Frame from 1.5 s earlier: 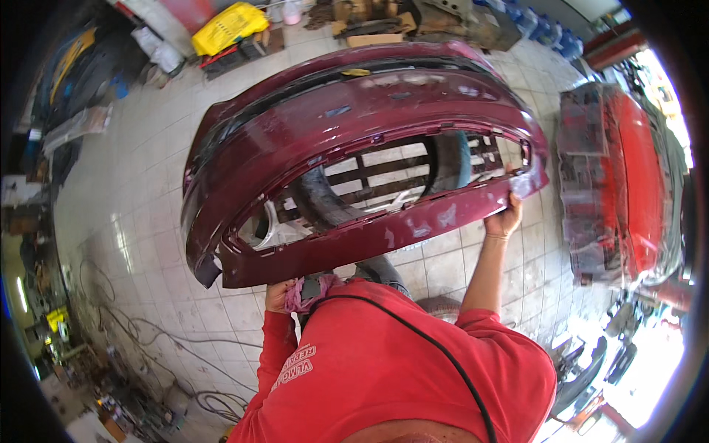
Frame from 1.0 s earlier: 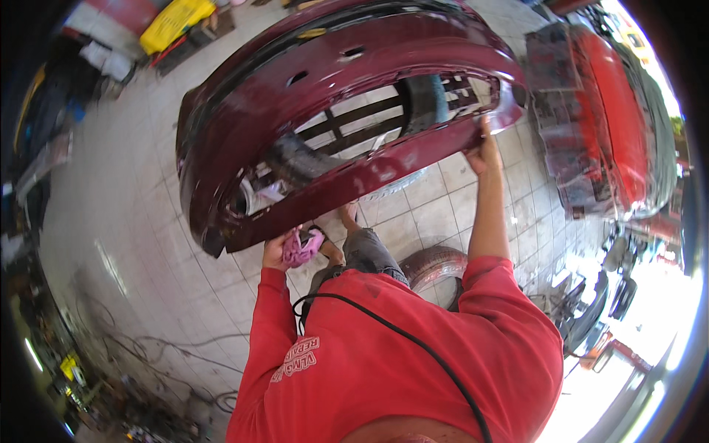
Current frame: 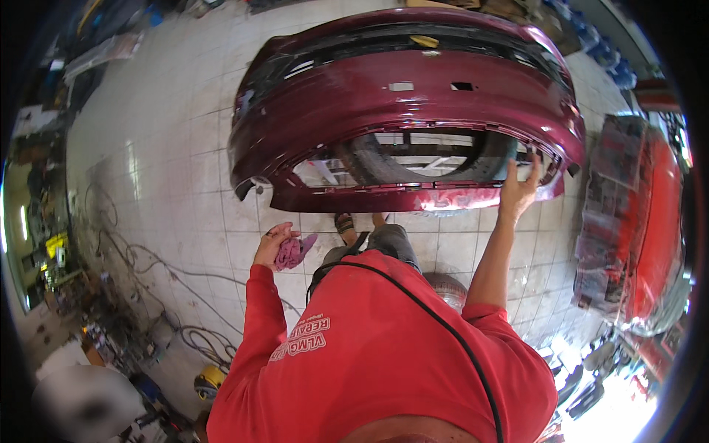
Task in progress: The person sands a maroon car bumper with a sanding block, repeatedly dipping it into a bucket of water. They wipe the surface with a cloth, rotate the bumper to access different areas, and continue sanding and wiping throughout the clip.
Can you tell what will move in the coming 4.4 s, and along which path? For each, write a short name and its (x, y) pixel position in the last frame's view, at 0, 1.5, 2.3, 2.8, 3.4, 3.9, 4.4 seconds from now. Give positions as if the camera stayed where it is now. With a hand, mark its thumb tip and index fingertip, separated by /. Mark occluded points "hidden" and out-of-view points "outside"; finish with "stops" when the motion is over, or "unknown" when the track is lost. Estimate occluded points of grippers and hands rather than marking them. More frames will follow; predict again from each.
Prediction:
maroon car bumper: (404, 100) (390, 109) (369, 116) (239, 146) stops
pink cloth: (292, 250) (273, 214) (285, 222) (207, 267) (203, 209) (238, 248) (238, 196)
gray sandpaper sanding block: hidden hidden hidden hidden hidden (209, 203) (231, 162)
left hand: (287, 228)/(291, 223) (281, 191)/(275, 191) (298, 208)/(297, 204) (210, 250)/(211, 253) (204, 202)/(210, 202) (205, 206)/(215, 192) (227, 160)/(235, 160)
right hand: (500, 157)/(520, 151) (461, 137)/(463, 120) (486, 161)/(481, 159) (331, 218)/(336, 205) (224, 219)/(235, 210) (241, 245)/(244, 244) (242, 198)/(249, 195)

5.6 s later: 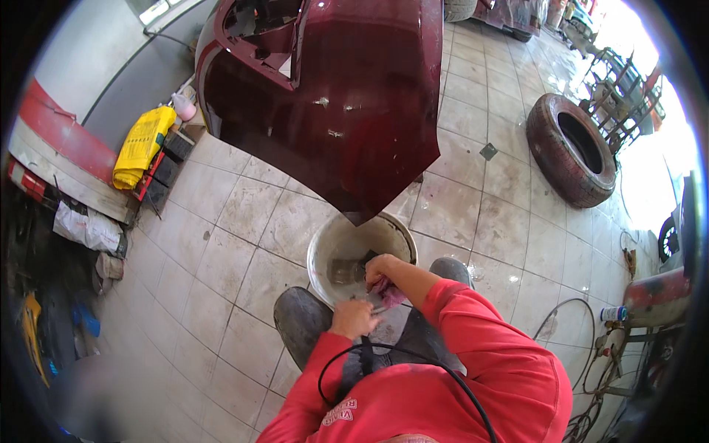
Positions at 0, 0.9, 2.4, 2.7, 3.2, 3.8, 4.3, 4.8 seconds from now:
maroon car bumper: (332, 89) (332, 89) (332, 89) (336, 83) (352, 84) (348, 71) (355, 79) (352, 79)
pink cloth: (389, 293) (358, 297) (380, 285) stops
gray sandpaper sanding block: (370, 302) hidden hidden (288, 133) (326, 151) (270, 81) (260, 87) (308, 105)
left hand: (385, 313)/(366, 308) (346, 287)/(346, 281) (271, 204)/(268, 189) (345, 138)/(298, 104) (384, 179)/(347, 132) (313, 92)/(280, 62) (320, 91)/(280, 67) (356, 121)/(316, 83)
right hand: (369, 288)/(375, 277) (363, 299)/(360, 292) (381, 247)/(384, 227) (387, 172)/(380, 166) (401, 167)/(390, 166) (373, 166)/(361, 176) (387, 166)/(382, 167) (413, 164)/(393, 166)

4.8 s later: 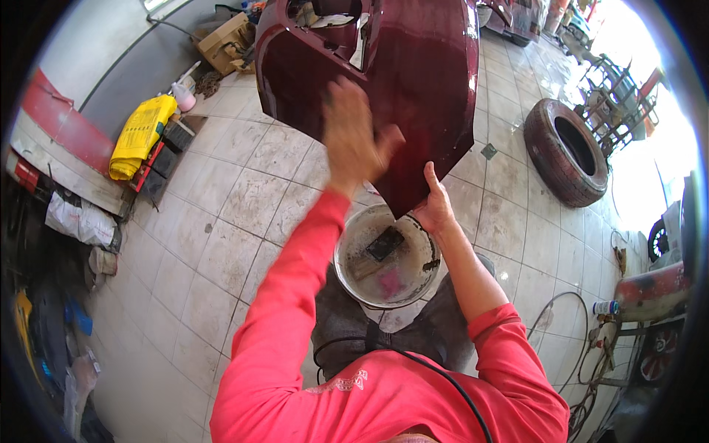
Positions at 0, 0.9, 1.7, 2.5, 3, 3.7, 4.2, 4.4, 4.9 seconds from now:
maroon car bumper: (382, 80) (366, 110) (382, 104) (376, 104) (385, 101) (377, 82) (365, 86) (370, 83) (374, 82)
gray sandpaper sanding block: (336, 102) (339, 173) (376, 41) (377, 42) (377, 43) (357, 117) (398, 63) (402, 60) (400, 159)
left hand: (383, 121)/(345, 80) (382, 186)/(342, 157) (425, 103)/(419, 53) (433, 96)/(437, 46) (427, 105)/(408, 48) (405, 153)/(382, 101) (421, 126)/(427, 77) (437, 129)/(429, 71) (414, 189)/(418, 144)
right hand: (428, 164)/(406, 165) (418, 167)/(391, 166) (425, 165)/(386, 158) (408, 165)/(387, 176) (419, 164)/(398, 178) (422, 165)/(395, 173) (414, 167)/(389, 179) (414, 168)/(394, 180) (409, 163)/(386, 173)

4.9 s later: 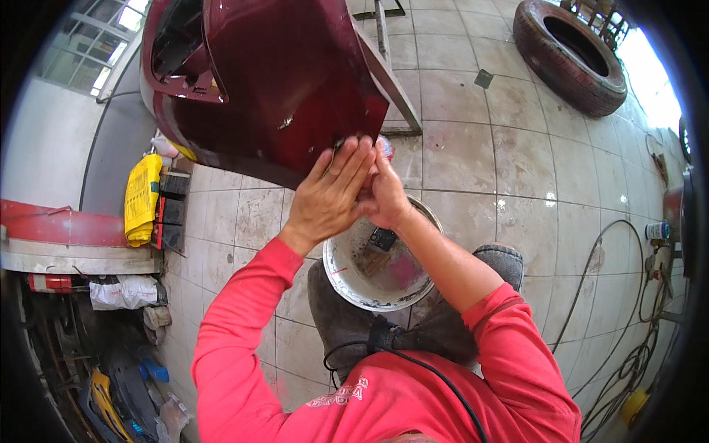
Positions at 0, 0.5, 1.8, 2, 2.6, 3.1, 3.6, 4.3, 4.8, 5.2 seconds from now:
maroon car bumper: (271, 78) (271, 82) (289, 95) (295, 104) (298, 124) (298, 124) (298, 124) (284, 51) (291, 65) (290, 65)
gray sandpaper sanding block: (346, 150) (315, 125) (357, 225) (344, 229) (350, 219) (357, 232) (402, 235) (347, 146) (257, 22) (247, 8)
left hand: (378, 178)/(363, 120) (360, 173)/(341, 110) (343, 226)/(350, 205) (328, 230)/(319, 200) (339, 223)/(325, 196) (325, 220)/(327, 210) (405, 232)/(407, 227) (336, 165)/(360, 156) (326, 48)/(299, 3) (326, 33)/outside
right hand: (379, 138)/(352, 161) (381, 141)/(355, 159) (407, 121)/(363, 125) (404, 121)/(375, 124) (346, 204)/(353, 220) (346, 223)/(358, 219) (392, 170)/(408, 146) (402, 103)/(371, 106) (403, 105)/(376, 115) (403, 113)/(382, 124)

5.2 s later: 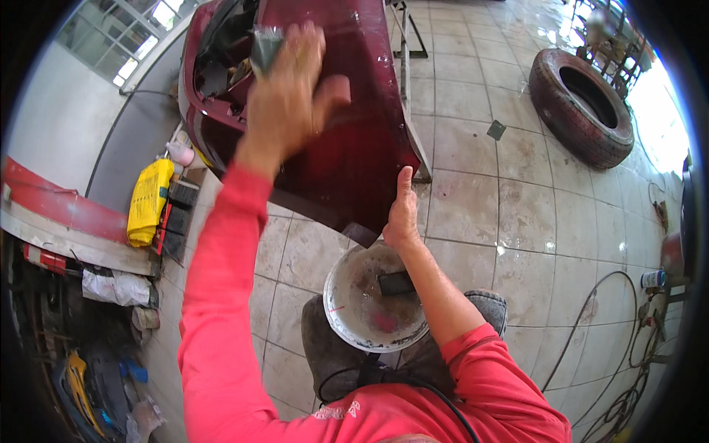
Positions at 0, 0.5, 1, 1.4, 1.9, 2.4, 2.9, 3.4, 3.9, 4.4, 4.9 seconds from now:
gray sandpaper sanding block: (275, 51) (262, 24) (272, 20) (280, 16) (290, 12) (316, 31) (318, 101) (316, 164) (324, 180) (304, 172) (299, 138)
left hand: (347, 88)/(318, 36) (346, 65)/(321, 18) (354, 25)/outside (369, 26)/outside (383, 30)/outside (401, 85)/(369, 25) (400, 149)/(376, 91) (382, 183)/(356, 123) (381, 207)/(356, 149) (375, 186)/(341, 134) (367, 167)/(345, 114)
right hand: (409, 168)/(388, 175) (398, 167)/(381, 183) (400, 167)/(389, 199) (395, 169)/(378, 205) (404, 169)/(386, 184) (421, 165)/(387, 168) (425, 164)/(388, 157) (428, 162)/(390, 153) (429, 161)/(388, 154) (429, 162)/(389, 156) (424, 164)/(385, 158)

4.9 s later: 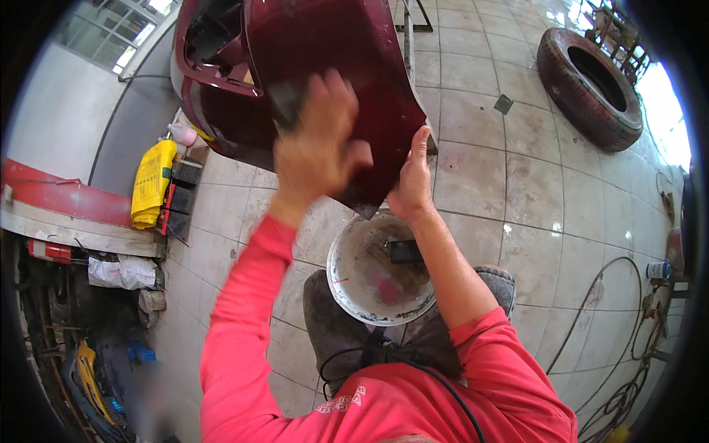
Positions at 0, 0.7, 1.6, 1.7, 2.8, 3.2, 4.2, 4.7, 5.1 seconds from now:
maroon car bumper: (305, 83) (297, 67) (313, 57) (309, 59) (312, 80) (311, 86) (321, 66) (317, 56) (317, 63)
gray sandpaper sanding block: (297, 102) (335, 31) (336, 7) (329, 21) (235, 65) (237, 54) (250, 138) (297, 160) (249, 125)
left hand: (368, 130)/(344, 77) (384, 57)/(381, 31) (385, 33)/(386, 13) (381, 31)/(382, 11) (315, 69)/(256, 42) (327, 48)/(274, 23) (303, 118)/(250, 102) (348, 149)/(293, 122) (298, 103)/(246, 90)
right hand: (428, 129)/(389, 125) (409, 131)/(384, 162) (420, 136)/(392, 166) (416, 137)/(387, 167) (415, 124)/(394, 139) (420, 123)/(402, 144) (394, 132)/(394, 123) (396, 133)/(398, 125) (388, 135)/(395, 128)

